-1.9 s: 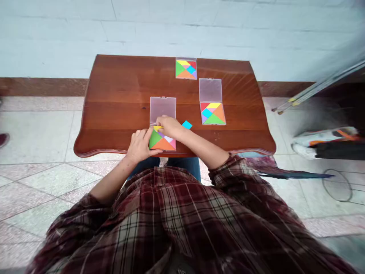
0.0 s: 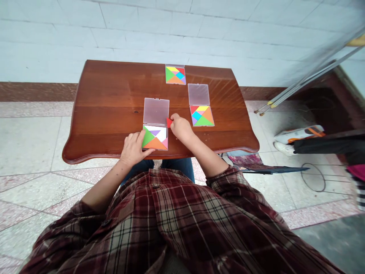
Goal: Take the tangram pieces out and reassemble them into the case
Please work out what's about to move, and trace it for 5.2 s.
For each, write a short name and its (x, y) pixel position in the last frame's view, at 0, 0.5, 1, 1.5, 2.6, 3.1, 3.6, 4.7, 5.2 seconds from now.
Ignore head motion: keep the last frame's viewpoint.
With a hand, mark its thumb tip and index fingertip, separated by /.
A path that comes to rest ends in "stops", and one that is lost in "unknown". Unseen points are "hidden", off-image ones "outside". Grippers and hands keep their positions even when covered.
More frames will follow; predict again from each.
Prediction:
clear plastic tangram case: (156, 124) (156, 124) (156, 124) (156, 124) (157, 124) (157, 124) (156, 123) (164, 125) (168, 126)
red triangle piece: (169, 123) (179, 126) stops
small purple triangle piece: (155, 132) (155, 132) (155, 132) (157, 132) (182, 128) stops
large orange triangle piece: (156, 144) (156, 144) (156, 144) (156, 144) (152, 144) (179, 124) (187, 126) stops
small pink triangle piece: (165, 142) (165, 142) (165, 142) (165, 142) (165, 142) (165, 142) (165, 142) (166, 146) (170, 130)
left hand: (154, 149)/(145, 131) (154, 149)/(145, 131) (154, 149)/(145, 132) (154, 149)/(145, 132) (155, 150)/(146, 132) (153, 149)/(145, 132) (153, 149)/(145, 132) (154, 149)/(147, 138) (152, 148)/(146, 138)
right hand: (176, 123)/(172, 120) (182, 122)/(181, 124) (159, 134)/(154, 129) (160, 134)/(157, 134) (155, 141)/(154, 136) (181, 122)/(184, 123) (174, 133)/(170, 130) (168, 149)/(163, 147) (169, 131)/(172, 130)

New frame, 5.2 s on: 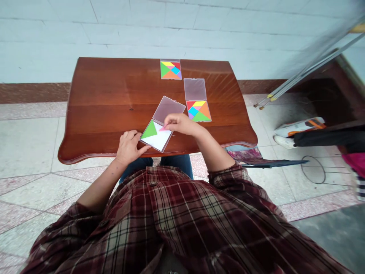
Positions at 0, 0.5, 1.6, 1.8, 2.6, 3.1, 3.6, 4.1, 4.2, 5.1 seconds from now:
clear plastic tangram case: (163, 124) (162, 124) (141, 123) (141, 123) (147, 121) stops
small pink triangle piece: (164, 128) (186, 122) stops
large green triangle piece: (150, 131) (150, 131) (150, 131) (140, 141) (188, 119) (189, 121) (195, 123) (199, 133) (198, 135) (195, 134)
left hand: (149, 146)/(142, 136) (154, 108)/(153, 100) (129, 121)/(128, 116) (129, 120)/(128, 114) (132, 119)/(134, 115) (131, 120)/(133, 116) (130, 120)/(131, 115) stops
right hand: (165, 129)/(167, 128) (188, 123)/(188, 121) (143, 139)/(144, 132) (140, 138)/(142, 136) (190, 118)/(193, 119) (193, 118)/(194, 118) (200, 120)/(199, 120) (204, 129)/(201, 130) (203, 130)/(201, 132) (200, 131)/(199, 132)

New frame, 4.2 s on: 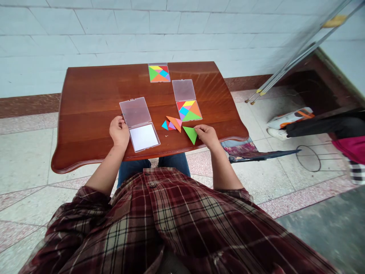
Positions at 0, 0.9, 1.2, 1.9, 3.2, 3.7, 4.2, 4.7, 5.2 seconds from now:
right hand: (195, 129)/(193, 131) (192, 130)/(192, 131) (190, 131)/(190, 132) (189, 131)/(189, 132) (193, 131)/(192, 132) (198, 128)/(197, 128) (195, 126)/(193, 126) (191, 130)/(189, 130) (183, 139)/(185, 128)

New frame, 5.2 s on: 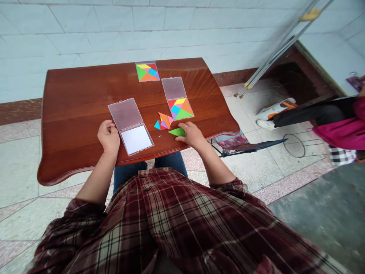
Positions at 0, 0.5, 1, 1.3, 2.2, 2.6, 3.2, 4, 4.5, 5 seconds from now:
large green triangle piece: (178, 132) (176, 133) (179, 135) (182, 134) (185, 135) (186, 135) (185, 140) (136, 135) stops
left hand: (112, 129)/(111, 122) (112, 129)/(112, 122) (113, 129)/(113, 123) (113, 129)/(113, 123) (113, 129)/(114, 124) (111, 130)/(112, 122) (168, 148)/(170, 150) (120, 136)/(122, 127) (121, 139)/(128, 132) (122, 138)/(129, 135)
right hand: (176, 138)/(177, 126) (178, 137)/(177, 130) (179, 138)/(180, 133) (179, 136)/(182, 131) (183, 141)/(187, 132) (183, 140)/(190, 135) (182, 135)/(190, 137) (140, 134)/(144, 130) (141, 141)/(141, 139) (140, 142)/(141, 138)

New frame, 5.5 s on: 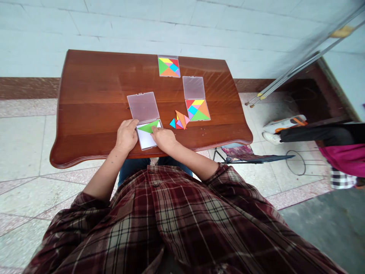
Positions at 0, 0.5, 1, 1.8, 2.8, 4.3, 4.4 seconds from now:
right hand: (152, 134)/(153, 131) (149, 131)/(151, 130) (152, 132)/(153, 129) (150, 131)/(152, 129) (164, 130)/(164, 125) (183, 128)/(179, 127) (187, 126)/(183, 125)

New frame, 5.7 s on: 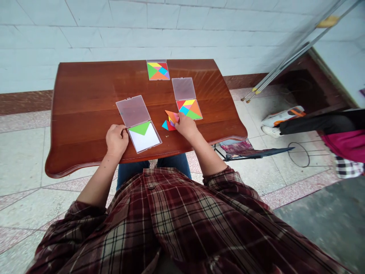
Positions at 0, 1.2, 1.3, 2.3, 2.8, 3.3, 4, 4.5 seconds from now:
large orange triangle piece: (172, 116) (167, 113) (166, 114) (154, 135) (151, 134) stops
right hand: (176, 123)/(177, 117) (169, 115)/(168, 114) (169, 115)/(167, 114) (155, 126)/(155, 127) (155, 124)/(154, 125) (147, 139)/(148, 137) (153, 136)/(153, 136) (161, 133)/(159, 133)

